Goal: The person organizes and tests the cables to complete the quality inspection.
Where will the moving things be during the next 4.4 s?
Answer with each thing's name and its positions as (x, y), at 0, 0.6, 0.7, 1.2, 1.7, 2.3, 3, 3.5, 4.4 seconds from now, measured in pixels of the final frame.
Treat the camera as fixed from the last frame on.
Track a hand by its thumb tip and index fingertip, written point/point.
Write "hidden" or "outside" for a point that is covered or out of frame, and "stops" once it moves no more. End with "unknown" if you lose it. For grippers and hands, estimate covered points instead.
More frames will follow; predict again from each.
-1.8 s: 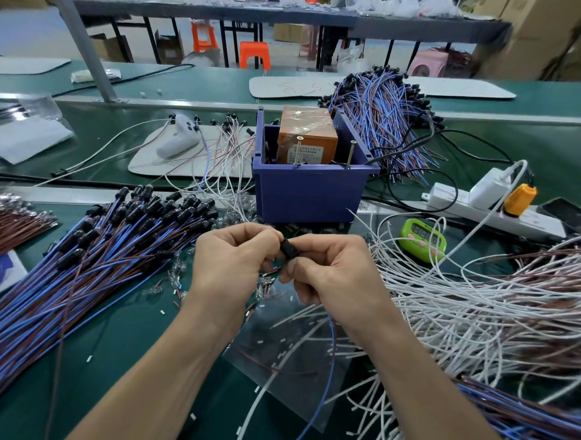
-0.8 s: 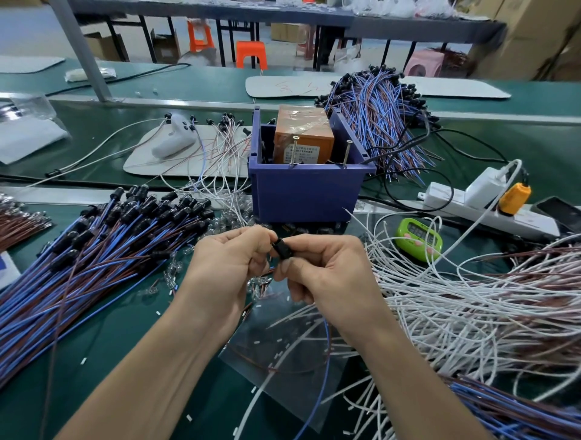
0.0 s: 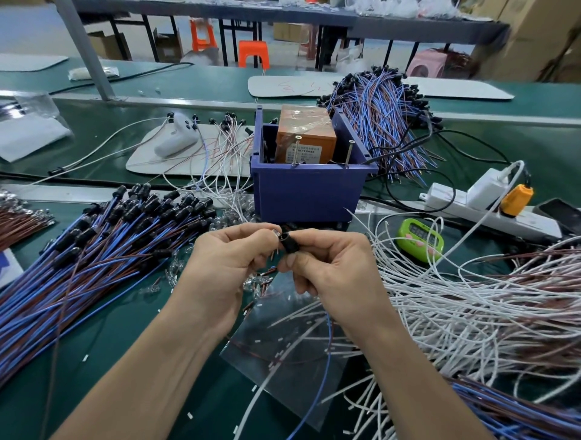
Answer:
blue and brown cable with black lamp socket: (289, 243) (285, 247) (285, 247) (286, 247) (286, 233) (290, 234) (298, 252) (292, 252) (293, 248)
left hand: (276, 238)/(284, 233) (269, 249)/(264, 251) (270, 249)/(265, 249) (272, 246)/(267, 253) (296, 245)/(293, 228) (293, 243)/(305, 232) (310, 263)/(315, 232) (316, 269)/(307, 239) (314, 264)/(312, 229)
right hand: (289, 258)/(275, 243) (282, 262)/(271, 247) (282, 263)/(271, 247) (284, 260)/(273, 245) (282, 250)/(286, 252) (289, 253)/(292, 252) (295, 247)/(282, 244) (288, 255)/(283, 253) (296, 254)/(282, 242)

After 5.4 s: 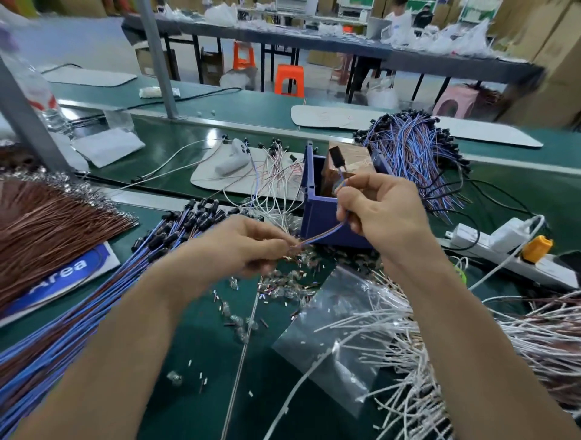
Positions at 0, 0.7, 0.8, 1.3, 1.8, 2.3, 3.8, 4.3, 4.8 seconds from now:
blue and brown cable with black lamp socket: (340, 181) (276, 106) (278, 103) (223, 190) (208, 244) (227, 241) (437, 279) (443, 295) (443, 282)
left hand: (286, 250)/(296, 255) (236, 154)/(231, 164) (247, 149)/(244, 155) (218, 193)/(224, 191) (205, 256)/(207, 251) (209, 248)/(215, 246) (302, 244)/(309, 248) (300, 243)/(313, 248) (371, 289)/(390, 301)
right hand: (338, 194)/(338, 195) (286, 106)/(282, 109) (288, 97)/(283, 85) (243, 213)/(231, 212) (240, 238)/(225, 243) (252, 232)/(237, 232) (426, 260)/(423, 250) (481, 256)/(478, 267) (482, 254)/(500, 271)

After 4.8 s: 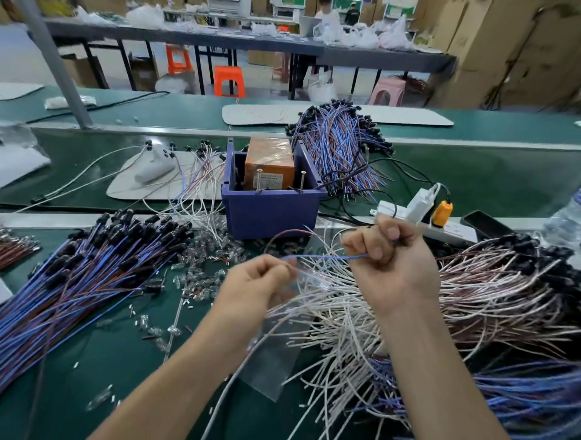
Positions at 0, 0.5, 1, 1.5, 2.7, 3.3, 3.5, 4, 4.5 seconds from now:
blue and brown cable with black lamp socket: (350, 257) (314, 276) (298, 270) (303, 254) (317, 253) (306, 256) (328, 253) (337, 247) (337, 227)
left hand: (290, 274)/(302, 283) (248, 253)/(262, 252) (247, 255)/(248, 246) (271, 269)/(272, 256) (230, 245)/(236, 229) (258, 263)/(262, 261) (204, 233)/(219, 237) (221, 246)/(235, 227) (225, 215)/(248, 221)
right hand: (382, 225)/(394, 237) (297, 282)/(286, 291) (273, 298)/(289, 314) (283, 261)/(269, 260) (292, 250)/(289, 278) (273, 264)/(276, 275) (293, 252)/(294, 264) (312, 244)/(306, 254) (312, 217)/(307, 226)

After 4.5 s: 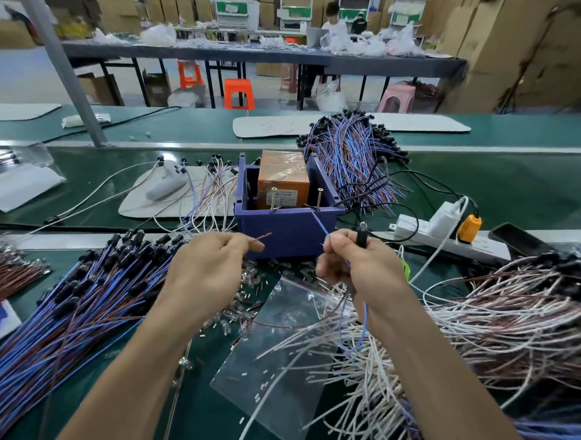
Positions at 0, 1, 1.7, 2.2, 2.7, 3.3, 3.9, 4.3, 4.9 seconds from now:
blue and brown cable with black lamp socket: (358, 249) (353, 246) (353, 240) (360, 244) (341, 249) (339, 249) (347, 234) (350, 220) (405, 275)
left hand: (237, 237)/(262, 244) (254, 210)/(255, 218) (276, 237)/(276, 239) (261, 232)/(263, 232) (247, 205)/(247, 216) (266, 225)/(267, 224) (253, 212)/(253, 220) (253, 212)/(254, 219) (332, 235)/(335, 251)
right hand: (330, 238)/(325, 250) (332, 235)/(328, 245) (320, 233)/(321, 239) (318, 244)/(322, 245) (325, 247)/(311, 262) (322, 254)/(309, 267) (327, 230)/(318, 257) (337, 225)/(330, 250) (371, 249)/(344, 277)

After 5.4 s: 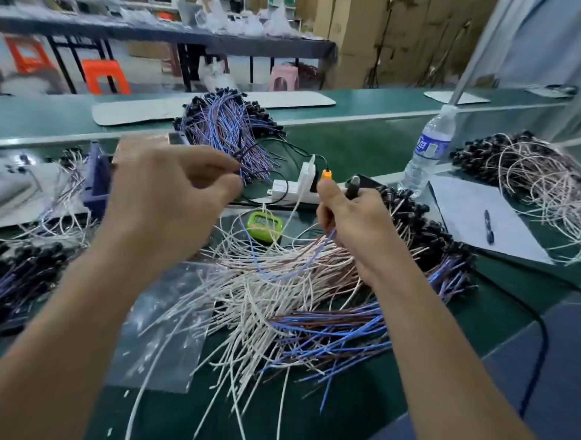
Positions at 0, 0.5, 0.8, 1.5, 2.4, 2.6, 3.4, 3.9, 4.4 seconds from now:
blue and brown cable with black lamp socket: (345, 204) (469, 263) (449, 277) (448, 284) hidden hidden hidden hidden hidden
blue and brown cable with black lamp socket: hidden hidden hidden hidden outside outside (117, 211) (177, 243) (170, 231)
left hand: (243, 173)/(245, 166) (369, 272)/(359, 289) (375, 302)/(362, 306) (296, 236)/(290, 262) outside outside (19, 297)/(18, 282) (33, 310)/(31, 294) (72, 240)/(84, 250)
right hand: (322, 175)/(320, 222) (460, 228)/(460, 251) (435, 245)/(447, 255) (296, 255)/(301, 259) (63, 271)/(10, 268) (45, 270)/(15, 276) (128, 196)/(134, 193) (246, 185)/(219, 189) (142, 251)/(123, 258)

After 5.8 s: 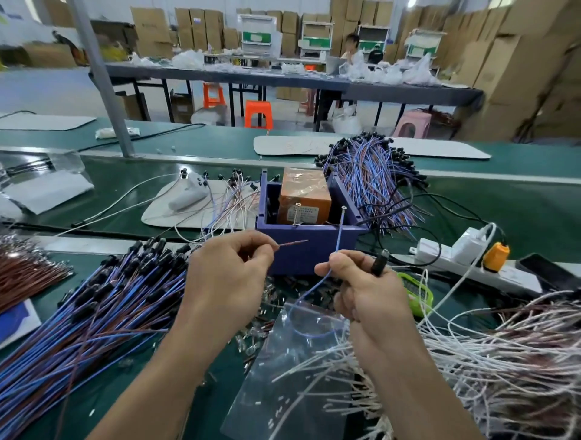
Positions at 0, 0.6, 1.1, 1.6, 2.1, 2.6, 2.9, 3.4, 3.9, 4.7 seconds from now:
blue and brown cable with black lamp socket: (372, 268) (389, 235) (395, 237) (399, 236) (394, 237) (388, 237) (395, 237) (401, 236) (403, 234) (341, 254)
left hand: (266, 246)/(279, 251) (266, 226)/(274, 219) (264, 227)/(270, 222) (262, 224)/(269, 225) (261, 229)/(268, 235) (267, 227)/(274, 231) (265, 226)/(272, 231) (267, 227)/(273, 232) (266, 229)/(273, 234) (245, 297)/(254, 278)
right hand: (332, 257)/(329, 261) (346, 243)/(353, 242) (357, 251)/(359, 254) (364, 251)/(369, 253) (358, 254)/(370, 256) (352, 259)/(364, 259) (360, 254)/(372, 253) (365, 250)/(383, 253) (369, 252)/(388, 253) (318, 275)/(313, 279)

